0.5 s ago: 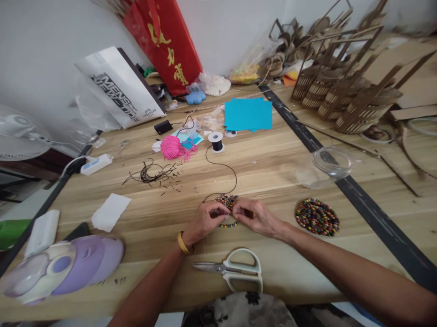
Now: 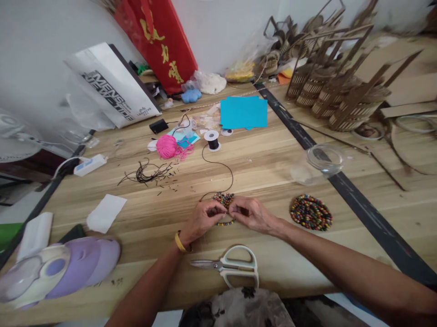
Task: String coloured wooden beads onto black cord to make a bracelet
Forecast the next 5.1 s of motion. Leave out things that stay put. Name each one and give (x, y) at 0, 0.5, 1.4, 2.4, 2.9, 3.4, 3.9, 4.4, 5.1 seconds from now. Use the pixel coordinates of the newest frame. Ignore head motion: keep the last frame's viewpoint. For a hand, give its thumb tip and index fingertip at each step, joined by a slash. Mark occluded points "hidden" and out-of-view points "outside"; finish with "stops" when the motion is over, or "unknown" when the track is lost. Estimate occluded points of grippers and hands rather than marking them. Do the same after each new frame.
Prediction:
strand of coloured wooden beads: (225, 223) (225, 224) (225, 223) (226, 225) (225, 226) (224, 226) (221, 227) (217, 227) (214, 226)
left hand: (227, 215)/(228, 215) (228, 216)/(227, 216) (227, 215)/(229, 215) (229, 216)/(226, 215) (228, 216)/(227, 213) (228, 214)/(228, 215) (228, 213)/(227, 214) (213, 205)/(214, 206) (196, 205)/(199, 203)

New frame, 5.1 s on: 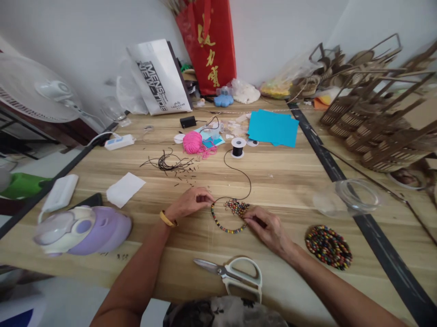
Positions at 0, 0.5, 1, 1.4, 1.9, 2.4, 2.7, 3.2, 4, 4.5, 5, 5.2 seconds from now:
left hand: (212, 204)/(215, 204) (215, 203)/(215, 204) (215, 204)/(215, 203) (213, 208)/(213, 209) (213, 208)/(214, 211) (213, 211)/(214, 214) (213, 212)/(214, 215) (215, 215)/(216, 218) (216, 214)/(219, 217) (219, 216)/(219, 218) (223, 214)/(223, 220) (223, 215)/(224, 220)

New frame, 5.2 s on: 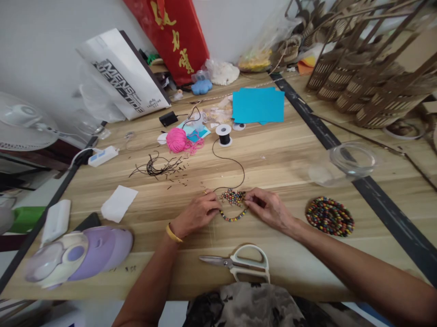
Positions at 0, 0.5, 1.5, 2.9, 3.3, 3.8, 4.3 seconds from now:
left hand: (220, 210)/(223, 213) (220, 213)/(222, 216) (222, 215)/(224, 218) (229, 218)/(229, 220) (231, 219)/(230, 219) (233, 219)/(232, 219) (237, 218)/(236, 218)

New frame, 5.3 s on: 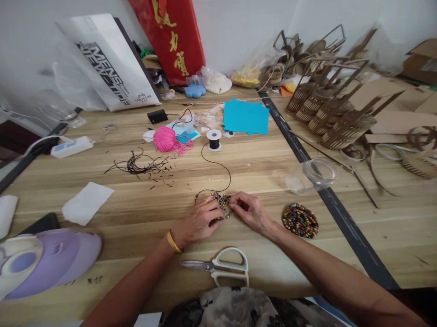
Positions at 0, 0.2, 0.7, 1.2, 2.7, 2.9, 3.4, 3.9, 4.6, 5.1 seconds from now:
strand of coloured wooden beads: (225, 217) (225, 217) (225, 217) (225, 217) (221, 218) (220, 219) (219, 220) (214, 219) stops
left hand: (222, 219)/(223, 221) (222, 220)/(223, 222) (222, 221)/(226, 220) (222, 220)/(227, 220) (223, 212)/(224, 210) (224, 213)/(224, 212) (222, 211)/(222, 214) (213, 202)/(214, 206) (201, 197)/(202, 198) (205, 201)/(207, 202)
right hand: (231, 205)/(230, 207) (231, 205)/(230, 206) (231, 205)/(231, 207) (230, 204)/(231, 207) (228, 210)/(227, 210) (226, 214)/(225, 215) (225, 214)/(223, 211) (228, 206)/(227, 208) (225, 203)/(229, 204) (221, 202)/(225, 203)

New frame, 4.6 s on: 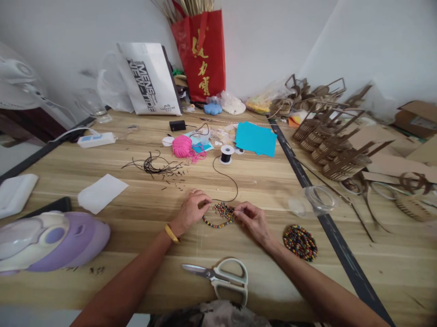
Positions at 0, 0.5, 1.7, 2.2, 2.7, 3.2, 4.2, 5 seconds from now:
left hand: (210, 203)/(212, 205) (214, 208)/(215, 210) (217, 212)/(219, 216) (223, 215)/(223, 216) (224, 216)/(224, 216) (224, 217)/(225, 217) stops
right hand: (235, 212)/(236, 215) (231, 211)/(233, 213) (232, 212)/(232, 215) (231, 215)/(231, 219) (230, 217)/(230, 221) stops

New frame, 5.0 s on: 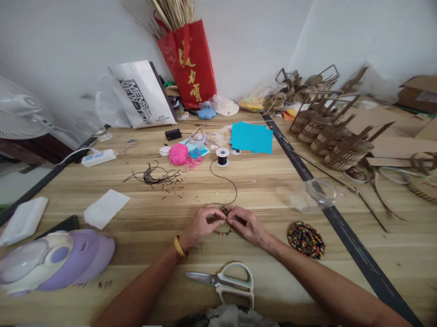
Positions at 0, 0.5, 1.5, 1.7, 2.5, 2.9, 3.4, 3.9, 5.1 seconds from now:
left hand: (225, 221)/(227, 221) (225, 221)/(228, 222) (227, 221)/(226, 224) (227, 222)/(226, 225) (218, 211)/(218, 213) (214, 211)/(215, 213) (216, 213)/(219, 216) (217, 215)/(219, 218) (224, 221)/(225, 220)

